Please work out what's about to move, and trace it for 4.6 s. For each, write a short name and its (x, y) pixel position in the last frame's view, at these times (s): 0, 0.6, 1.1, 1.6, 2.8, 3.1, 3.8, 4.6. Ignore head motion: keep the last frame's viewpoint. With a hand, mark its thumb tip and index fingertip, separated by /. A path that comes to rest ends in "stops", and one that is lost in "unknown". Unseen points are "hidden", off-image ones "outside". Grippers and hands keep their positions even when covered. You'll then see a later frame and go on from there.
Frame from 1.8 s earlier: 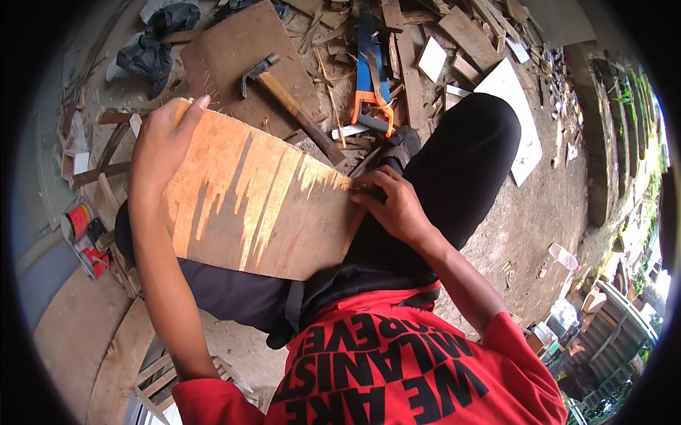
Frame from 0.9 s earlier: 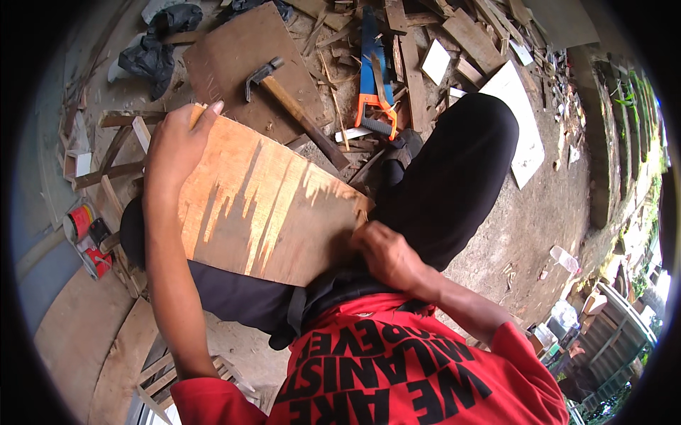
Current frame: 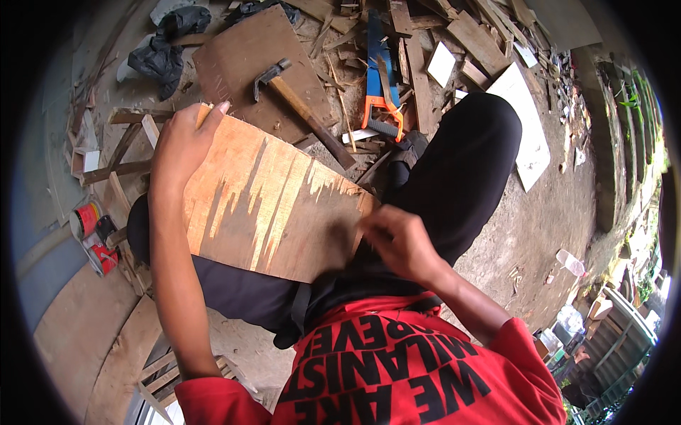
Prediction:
left hand: (225, 105)/(203, 124) (230, 104)/(208, 126) (226, 102)/(206, 122) (225, 101)/(207, 124) (236, 99)/(213, 120) (239, 97)/(215, 118) (245, 93)/(218, 115) (236, 97)/(214, 116)
right hand: (368, 234)/(365, 225) (369, 203)/(371, 199) (354, 205)/(358, 184) (366, 207)/(373, 185) (335, 160)/(337, 149) (327, 168)/(330, 163) (312, 156)/(319, 148) (367, 215)/(369, 212)

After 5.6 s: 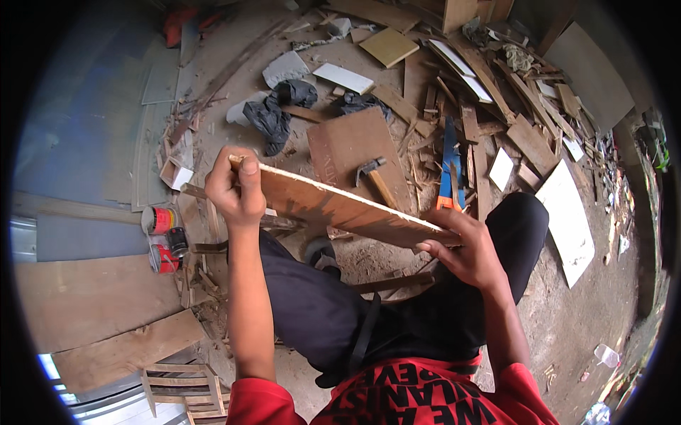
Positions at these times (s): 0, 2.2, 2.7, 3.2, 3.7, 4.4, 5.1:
plywood board with one white face: (343, 208) (209, 226) (225, 212) (227, 210) (226, 211) (221, 212) (202, 246)
left hand: (250, 155)/(253, 162) (188, 237)/(197, 232) (211, 244)/(208, 239) (213, 240)/(212, 238) (205, 241)/(208, 240) (206, 242)/(206, 243) (213, 278)/(210, 267)
right hand: (429, 236)/(432, 214) (242, 244)/(243, 236) (254, 235)/(256, 230) (261, 232)/(263, 228) (259, 234)/(256, 231) (258, 238)/(259, 235) (253, 212)/(258, 214)

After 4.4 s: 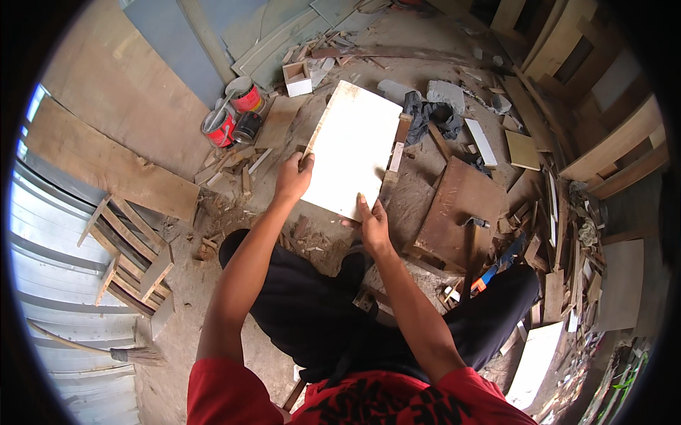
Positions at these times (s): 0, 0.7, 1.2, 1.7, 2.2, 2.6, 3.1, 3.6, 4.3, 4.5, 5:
plywood board with one white face: (350, 149) (325, 157) (360, 142) (348, 145) (347, 145) (350, 146) (347, 152) (361, 142) (358, 132) (360, 132) (356, 137)
left hand: (312, 156)/(303, 156) (309, 190)/(307, 178) (319, 195)/(320, 186) (325, 187)/(322, 187) (322, 176)/(313, 179) (327, 180)/(320, 180) (323, 183)/(322, 181) (334, 169)/(334, 168) (335, 167)/(332, 169) (337, 171)/(334, 172) (340, 181)/(340, 184)
right hand: (362, 197)/(357, 194) (403, 179)/(389, 182) (388, 139)/(386, 138) (369, 184)/(367, 191) (366, 192)/(363, 193) (371, 195)/(367, 199) (371, 196)/(367, 201) (380, 183)/(376, 185) (375, 181)/(372, 188) (376, 184)/(374, 191) (376, 194)/(376, 202)

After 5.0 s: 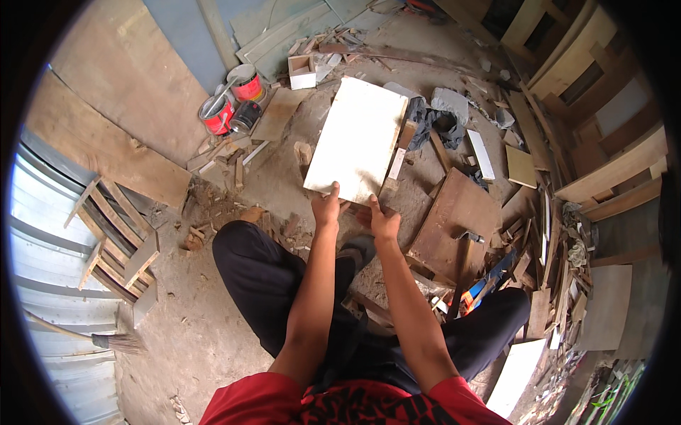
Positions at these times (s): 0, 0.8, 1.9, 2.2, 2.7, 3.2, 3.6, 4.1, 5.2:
plywood board with one white face: (356, 138) (355, 137) (464, 193) (441, 193) (437, 190) (437, 194) (464, 160) (369, 200) (389, 210)
wooden stool frame: (394, 166) (394, 166) (394, 166) (394, 166) (363, 174) (352, 167) (365, 168) (409, 151) (345, 162)
left hand: (336, 183)/(335, 185) (330, 178)/(332, 182) (374, 170)/(369, 165) (379, 196)/(371, 179) (381, 213)/(370, 192) (381, 210)/(376, 191) (339, 156)/(327, 139) (314, 168)/(327, 163) (341, 151)/(339, 155)
right hand: (372, 199)/(370, 206) (368, 202)/(364, 205) (515, 217)/(511, 217) (495, 212)/(491, 214) (492, 205)/(488, 206) (496, 212)/(491, 212) (501, 225)/(493, 215) (380, 255)/(383, 243) (397, 266)/(403, 258)

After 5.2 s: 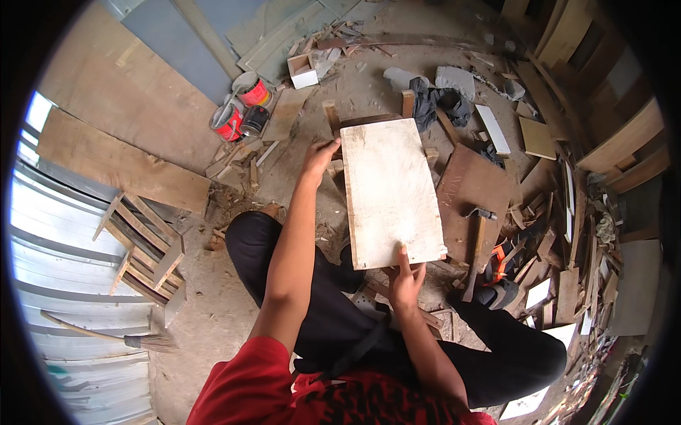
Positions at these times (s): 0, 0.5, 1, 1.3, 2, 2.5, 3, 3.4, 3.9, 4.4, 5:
plywood board with one white face: (390, 191) (386, 184) (396, 176) (395, 177) (386, 170) (407, 156) (428, 170) (436, 177) (460, 216) (467, 214) (470, 211)
claw hammer with wooden handle: (477, 248) (477, 248) (477, 248) (477, 248) (477, 248) (477, 248) (477, 236) (495, 247) (528, 312) (509, 324) (509, 324)
blue handsaw with orange handle: (500, 255) (500, 255) (500, 255) (500, 255) (500, 255) (500, 255) (500, 255) (500, 255) (500, 255) (506, 251) (526, 248)
wooden stool frame: (338, 149) (339, 146) (342, 140) (374, 141) stops
left hand: (339, 139)/(340, 144) (331, 150)/(332, 150) (341, 153)/(345, 146) (336, 149)/(332, 144) (345, 136)/(342, 141) (368, 129)/(359, 118) (403, 139)/(390, 125) (418, 146)/(403, 131) (451, 188)/(446, 163) (467, 224)/(473, 199) (477, 219)/(481, 194)
right hand: (403, 248)/(411, 239) (399, 238)/(403, 233) (415, 219)/(415, 217) (410, 223)/(409, 218) (397, 225)/(395, 221) (404, 231)/(402, 221) (464, 259)/(482, 257) (486, 266)/(488, 268) (517, 311)/(515, 318) (477, 258)/(489, 256) (523, 252)/(514, 258)

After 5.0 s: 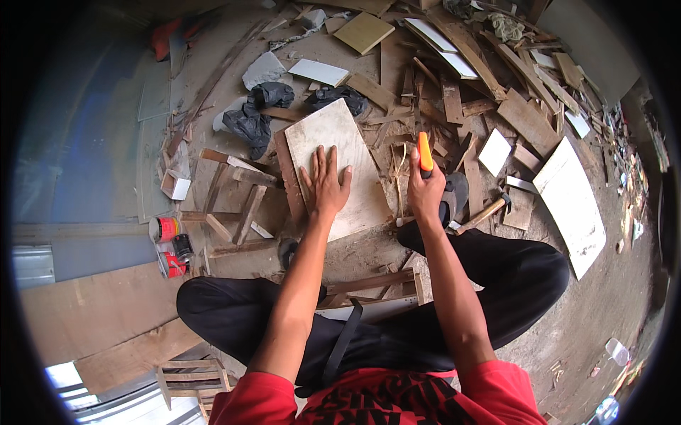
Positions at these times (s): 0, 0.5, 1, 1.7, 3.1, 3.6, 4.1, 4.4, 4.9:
blue handsaw with orange handle: (422, 140) (377, 189) (384, 200) (384, 194) (383, 197) (384, 196) (384, 181) (391, 210) (388, 214)
left hand: (348, 170)/(332, 147) (355, 160)/(331, 147) (361, 158)/(346, 137) (367, 156)/(360, 140) (366, 166)/(361, 150) stops
right hand: (409, 154)/(413, 165) (371, 222)/(379, 230) (378, 237)/(384, 247) (383, 234)/(388, 245) (381, 236)/(386, 246) (384, 234)/(389, 246) (382, 223)/(389, 233) (388, 250)/(392, 260) (389, 255)/(395, 264)

